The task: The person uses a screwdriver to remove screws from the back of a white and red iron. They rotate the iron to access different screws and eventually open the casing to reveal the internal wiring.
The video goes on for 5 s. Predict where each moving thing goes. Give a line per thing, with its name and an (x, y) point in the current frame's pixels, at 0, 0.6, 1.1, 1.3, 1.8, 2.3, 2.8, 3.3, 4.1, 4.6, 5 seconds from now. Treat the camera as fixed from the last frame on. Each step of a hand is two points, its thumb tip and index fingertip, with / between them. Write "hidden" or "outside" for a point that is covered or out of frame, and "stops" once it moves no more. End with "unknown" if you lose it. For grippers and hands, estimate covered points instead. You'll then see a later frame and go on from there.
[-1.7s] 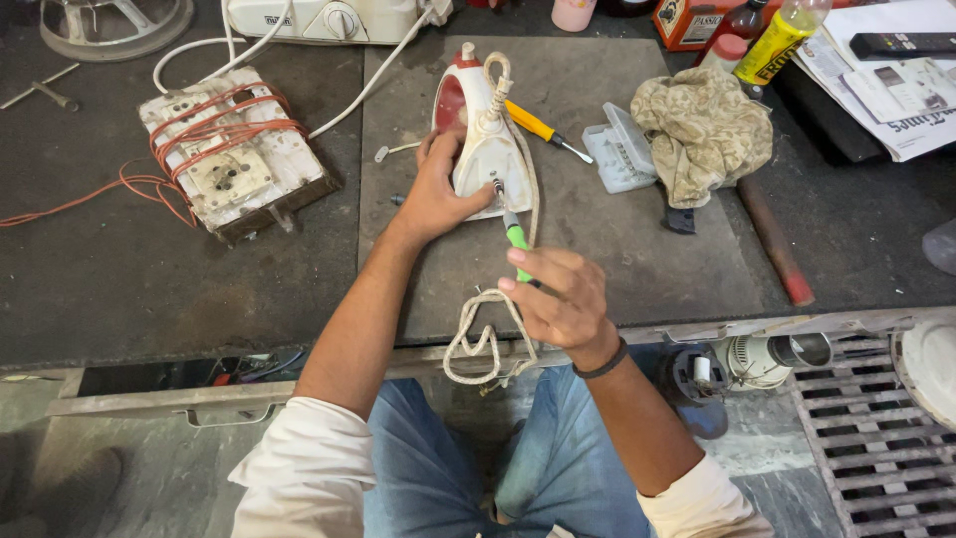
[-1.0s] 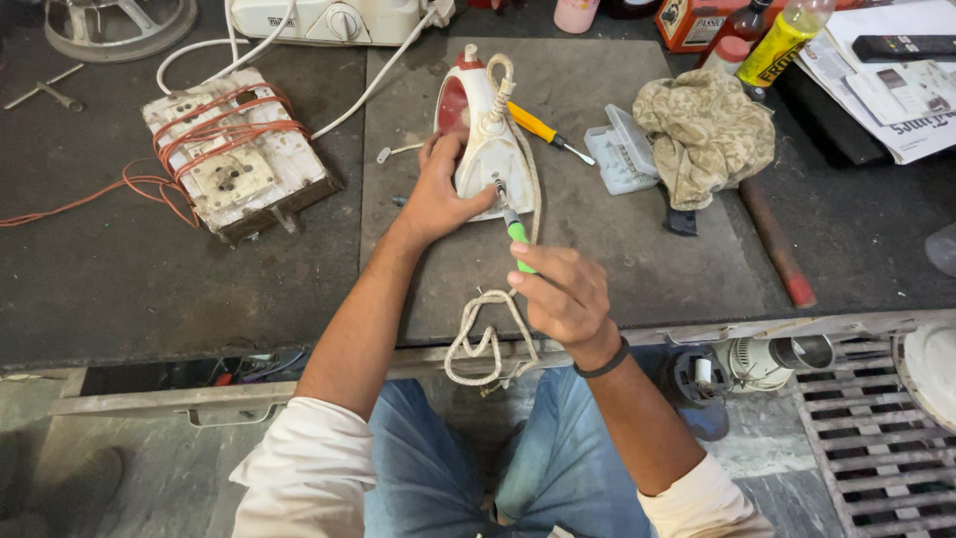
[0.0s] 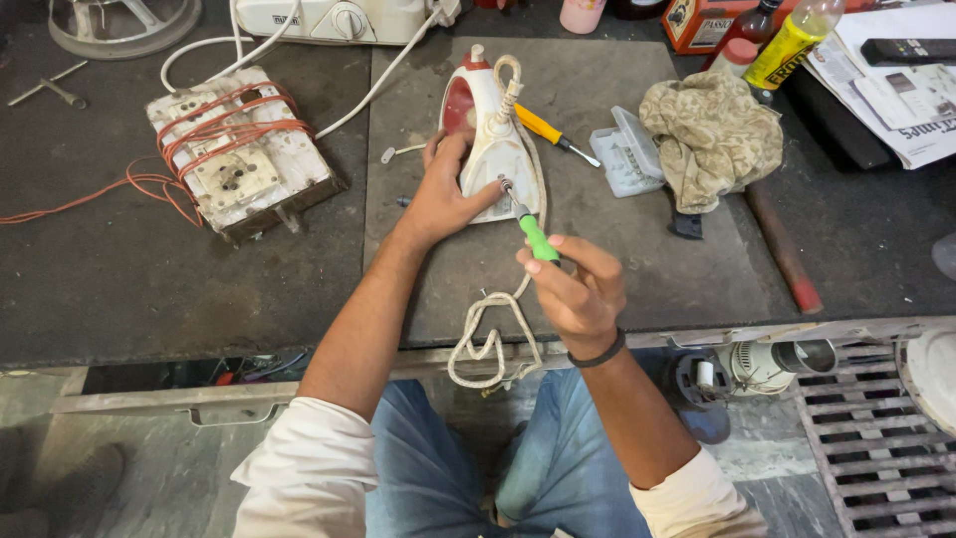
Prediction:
right hand: (525, 252)/(533, 266) (515, 263)/(529, 272) (531, 266)/(530, 272) (535, 260)/(529, 266) (508, 276)/(524, 265) (534, 265)/(524, 267) (517, 259)/(539, 259) (514, 267)/(505, 272) (509, 265)/(533, 267) (538, 267)/(514, 260) (511, 272)/(500, 268)

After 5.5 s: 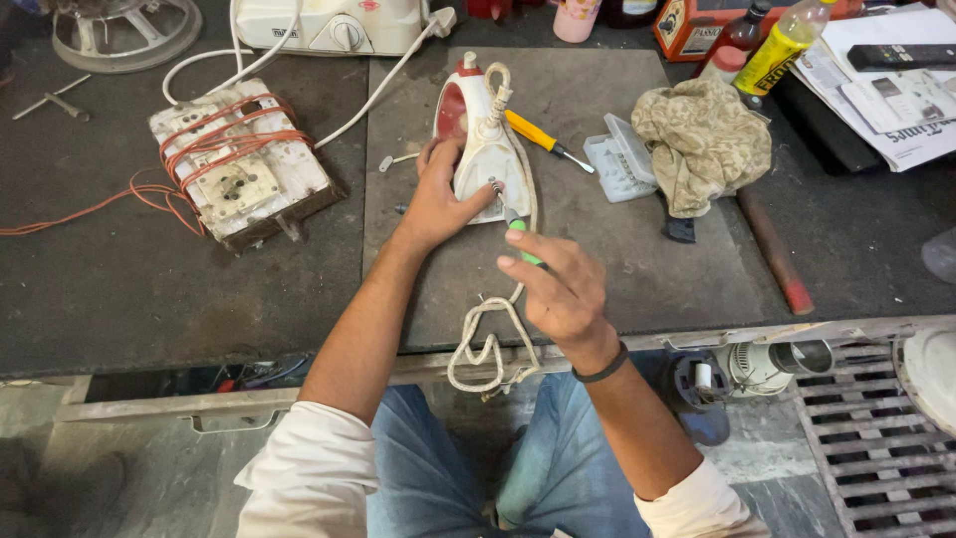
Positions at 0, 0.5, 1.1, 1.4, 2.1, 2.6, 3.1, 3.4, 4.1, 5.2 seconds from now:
green-handled screwdriver: (517, 227) (518, 228) (517, 223) (527, 228) (545, 227) (501, 245) (511, 245) (518, 247) (525, 247) (513, 236)
left hand: (493, 193)/(475, 144) (496, 193)/(478, 144) (497, 186)/(478, 141) (496, 185)/(481, 142) (487, 194)/(478, 144) (485, 199)/(477, 149) (487, 195)/(479, 146) (488, 195)/(480, 147) (503, 208)/(482, 159) (494, 211)/(492, 194)
right hand: (525, 257)/(506, 258) (530, 262)/(507, 262) (527, 258)/(498, 247) (529, 249)/(513, 243) (535, 231)/(560, 236) (494, 279)/(479, 293) (496, 265)/(520, 258) (491, 254)/(529, 251) (501, 252)/(518, 242) (518, 279)/(515, 272)

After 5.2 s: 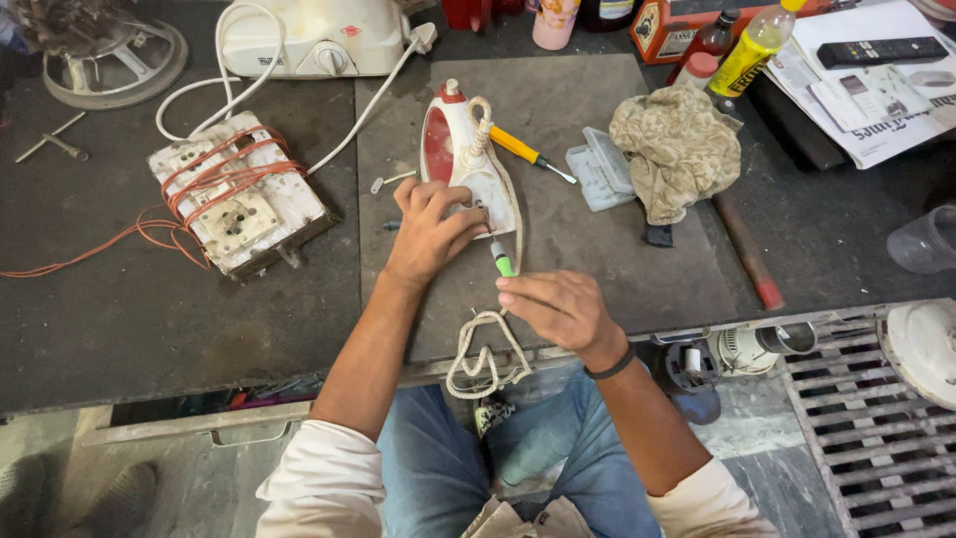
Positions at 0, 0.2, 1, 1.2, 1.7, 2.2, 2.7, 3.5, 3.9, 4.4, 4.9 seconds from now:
left hand: (484, 231)/(481, 217) (489, 236)/(461, 187) (478, 212)/(449, 172) (476, 210)/(448, 174) (474, 209)/(442, 172) (477, 208)/(449, 178) (483, 225)/(476, 209) (484, 215)/(451, 169) (478, 211)/(446, 147) (477, 212)/(465, 154) (479, 212)/(471, 152)
right hand: (509, 302)/(506, 298) (503, 306)/(497, 301) (494, 290)/(499, 282) (490, 294)/(494, 278) (495, 298)/(501, 284) (484, 280)/(520, 281) (480, 285)/(516, 276) (487, 299)/(497, 285) (489, 299)/(508, 286) (495, 279)/(508, 265) (495, 292)/(493, 285)

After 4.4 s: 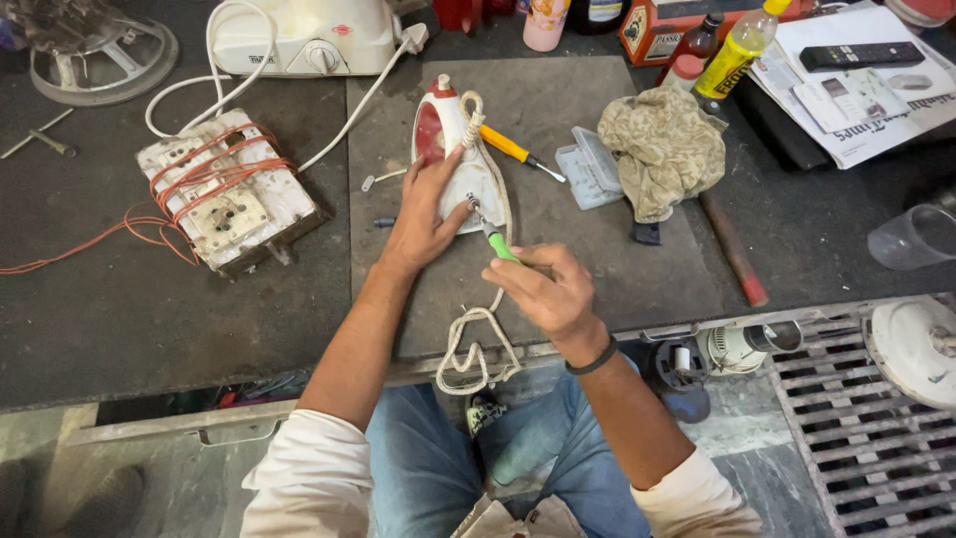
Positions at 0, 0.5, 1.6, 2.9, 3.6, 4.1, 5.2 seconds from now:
right hand: (487, 275)/(499, 261) (486, 288)/(485, 281) (507, 271)/(498, 265) (500, 268)/(495, 262) (491, 251)/(530, 260) (493, 241)/(528, 274) (495, 253)/(512, 249)

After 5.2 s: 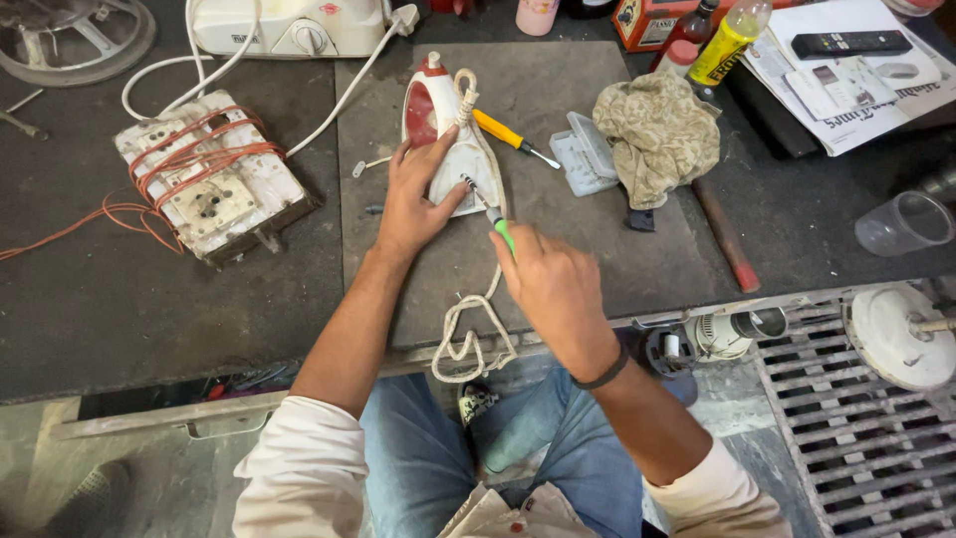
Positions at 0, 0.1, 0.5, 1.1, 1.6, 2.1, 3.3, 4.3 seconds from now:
green-handled screwdriver: (502, 227) (503, 225) (502, 234) (510, 233) (516, 227) (506, 238) (521, 234) (471, 103)
left hand: (467, 193)/(453, 129) (467, 192)/(453, 129) (470, 198)/(432, 118) (445, 207)/(420, 116) (444, 210)/(415, 117) (446, 214)/(413, 123) (456, 212)/(421, 114) (413, 156)/(362, 104)
right hand: (494, 239)/(512, 235) (494, 231)/(518, 246) (480, 248)/(517, 246) (499, 237)/(523, 257) (529, 222)/(516, 255) (516, 227)/(488, 252) (531, 224)/(506, 244) (448, 153)/(477, 105)

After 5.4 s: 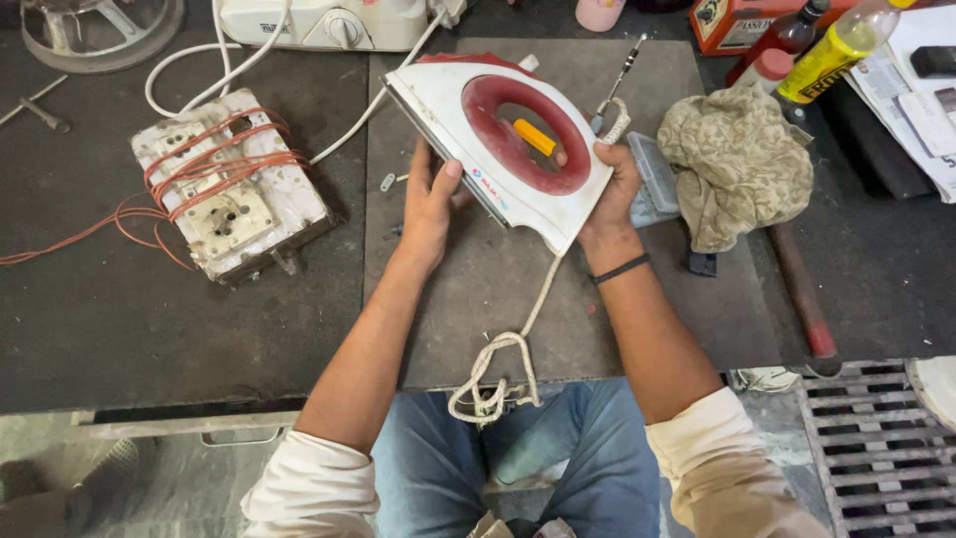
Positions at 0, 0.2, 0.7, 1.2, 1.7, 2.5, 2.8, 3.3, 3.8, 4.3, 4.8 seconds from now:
white and red iron: (508, 146) (505, 148) (512, 149) (506, 161) (505, 163) (490, 156) (485, 152) (484, 153) (487, 154) (487, 156) (497, 152)
green-handled screwdriver: (602, 114) (601, 115) (613, 117) (585, 124) (569, 122) (546, 113) (548, 104) (550, 105) (559, 110) stops
left hand: (454, 165)/(432, 121) (455, 169)/(430, 123) (478, 191)/(427, 115) (496, 204)/(428, 126) (477, 191)/(440, 132) (455, 163)/(443, 133) (439, 153)/(443, 132) (435, 151)/(445, 132) (432, 151)/(450, 141) (417, 148)/(441, 130) (454, 186)/(423, 123)
right hand: (604, 147)/(567, 137) (603, 144)/(565, 144) (613, 135)/(573, 144) (594, 136)/(566, 155) (582, 137)/(553, 139) (574, 143)/(552, 143) (584, 131)/(545, 130) (582, 126)/(552, 127) (593, 117)/(548, 126) (592, 127)/(538, 115) (588, 128)/(556, 150)

